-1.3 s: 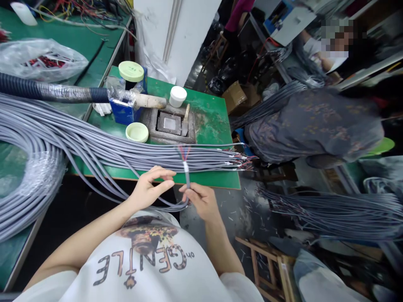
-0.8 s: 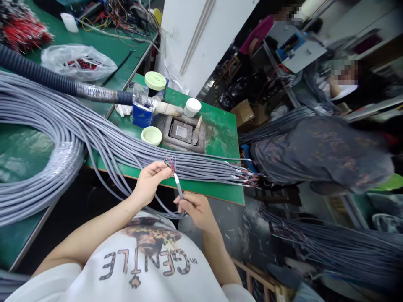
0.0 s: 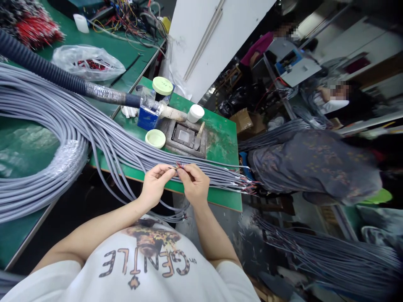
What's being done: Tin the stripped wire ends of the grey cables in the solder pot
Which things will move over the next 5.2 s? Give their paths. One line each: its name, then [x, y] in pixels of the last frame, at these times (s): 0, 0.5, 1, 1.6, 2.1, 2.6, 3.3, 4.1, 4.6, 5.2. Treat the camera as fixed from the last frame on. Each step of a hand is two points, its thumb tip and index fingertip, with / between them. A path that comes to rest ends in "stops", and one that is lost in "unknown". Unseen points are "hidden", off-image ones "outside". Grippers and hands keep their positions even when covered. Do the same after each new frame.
grey cable with stripped wire ends: [187, 201] [187, 181] [187, 174] [189, 171] [202, 169] [201, 170] [189, 171] [202, 166] [202, 167] [199, 181]
left hand: [174, 171]/[172, 170] [167, 165]/[167, 166] [162, 170]/[164, 171] [162, 171]/[164, 171] [162, 171]/[164, 171] [163, 170]/[163, 171] [163, 171]/[164, 171] [163, 171]/[164, 171] [163, 171]/[164, 171] [165, 165]/[165, 164]
right hand: [179, 170]/[175, 170] [166, 143]/[166, 149] [158, 136]/[160, 139] [163, 135]/[165, 138] [190, 137]/[190, 140] [189, 138]/[190, 141] [160, 136]/[163, 139] [189, 134]/[191, 138] [189, 138]/[190, 140] [187, 147]/[189, 153]

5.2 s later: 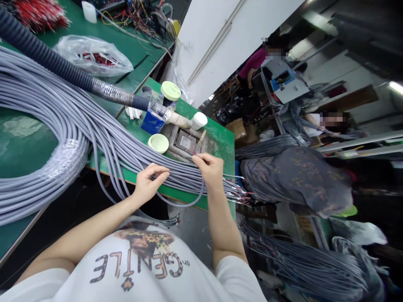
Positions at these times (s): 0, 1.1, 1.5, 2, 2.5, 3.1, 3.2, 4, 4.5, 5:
grey cable with stripped wire ends: [201, 191] [187, 208] [182, 218] [169, 211] [171, 202] [204, 156] [200, 151] [197, 141] [200, 146] [198, 147]
left hand: [169, 173]/[169, 171] [187, 185]/[188, 193] [188, 203]/[186, 210] [173, 191]/[175, 196] [171, 180]/[174, 183] [144, 164]/[147, 159] [142, 163]/[145, 158] stops
right hand: [193, 156]/[193, 162] [190, 186]/[189, 169] [185, 185]/[182, 187] [200, 163]/[196, 167] [184, 171]/[180, 168] [184, 140]/[179, 138] [179, 135]/[175, 135] [178, 127]/[176, 130] [201, 129]/[199, 135] [199, 130]/[198, 136]

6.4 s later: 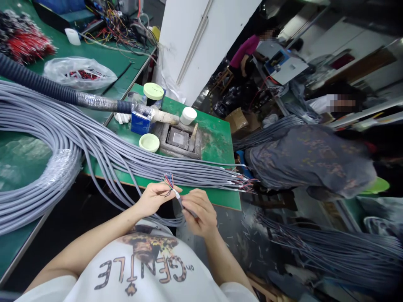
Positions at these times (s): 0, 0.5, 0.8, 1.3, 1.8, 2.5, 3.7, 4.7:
grey cable with stripped wire ends: [183, 206] [178, 210] [178, 209] [182, 206] [185, 205] [186, 207] [187, 204] [196, 166]
left hand: [175, 193]/[179, 193] [171, 195]/[175, 191] [171, 194]/[172, 192] [167, 190]/[169, 183] [173, 184]/[173, 183] [171, 181]/[170, 180] [174, 177]/[171, 178] [170, 176]/[172, 176]
right hand: [186, 210]/[181, 206] [181, 210]/[178, 208] [181, 208]/[178, 207] [178, 203]/[176, 199] [169, 195]/[175, 183] [176, 179]/[175, 184] [178, 172]/[178, 177] [184, 140]/[185, 142]

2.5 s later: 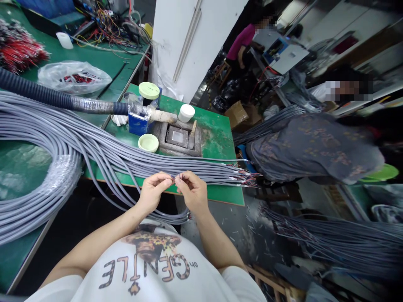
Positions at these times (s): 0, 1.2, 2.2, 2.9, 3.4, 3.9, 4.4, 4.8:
grey cable with stripped wire ends: [188, 206] [189, 203] [197, 163] [196, 163] [214, 175] [167, 207] stops
grey cable with stripped wire ends: hidden hidden hidden hidden hidden [186, 221] [208, 192] [226, 187]
left hand: [171, 181]/[171, 180] [174, 176]/[172, 177] [170, 176]/[173, 176] [170, 177]/[173, 176] [170, 177]/[173, 176] [188, 191]/[189, 183] [194, 195]/[192, 187] [191, 194]/[193, 183]
right hand: [176, 179]/[176, 183] [177, 171]/[178, 176] [183, 138]/[184, 140] [183, 137]/[184, 136] [205, 143]/[206, 150] [196, 225]/[194, 221] [230, 197]/[217, 192] [229, 193]/[222, 193]

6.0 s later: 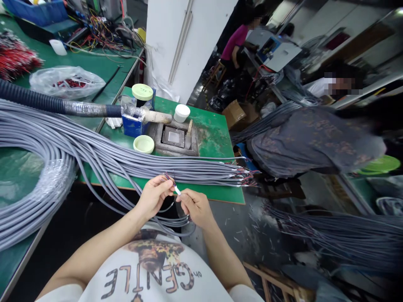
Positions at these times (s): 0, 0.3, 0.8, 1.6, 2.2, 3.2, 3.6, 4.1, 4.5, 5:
grey cable with stripped wire ends: [184, 201] [184, 199] [181, 202] [182, 202] [188, 202] [185, 180] [184, 178] [198, 166] [198, 172] [198, 171]
left hand: [174, 181]/[172, 183] [171, 187]/[170, 186] [169, 181]/[167, 183] [166, 183]/[167, 186] [172, 183]/[170, 184] [159, 178]/[162, 176] [157, 179]/[160, 178] stops
right hand: [181, 193]/[178, 203] [180, 191]/[177, 201] [178, 194]/[175, 205] [177, 195]/[175, 206] [172, 198]/[173, 181] [153, 139]/[159, 146] [147, 141]/[150, 144] [178, 131]/[181, 137] [181, 135]/[182, 137] [181, 135]/[182, 138]

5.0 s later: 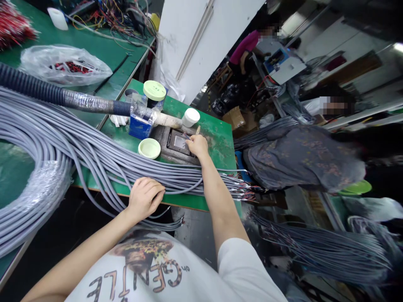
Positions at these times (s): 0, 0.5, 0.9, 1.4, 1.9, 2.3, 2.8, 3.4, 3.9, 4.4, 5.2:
grey cable with stripped wire ends: [200, 180] [193, 185] [188, 187] [204, 175] [201, 176] [202, 176] [206, 204] [190, 206] [197, 204] [197, 222] [193, 220]
left hand: [162, 192]/[166, 190] [162, 191]/[166, 190] [162, 191]/[165, 190] [162, 191]/[164, 190] [161, 191]/[165, 190] [162, 191]/[164, 190] [179, 182]/[176, 169] [183, 181]/[176, 187] [188, 191]/[189, 187] [191, 200]/[192, 198] [188, 202]/[186, 201]
right hand: [188, 141]/[188, 143] [164, 141]/[170, 148] [154, 144]/[156, 147] [187, 136]/[189, 141] [186, 139]/[187, 141] [187, 138]/[189, 142] [186, 167]/[191, 178] [182, 208]/[181, 213] [194, 193]/[191, 197] [185, 178]/[184, 191] [184, 183]/[182, 192]

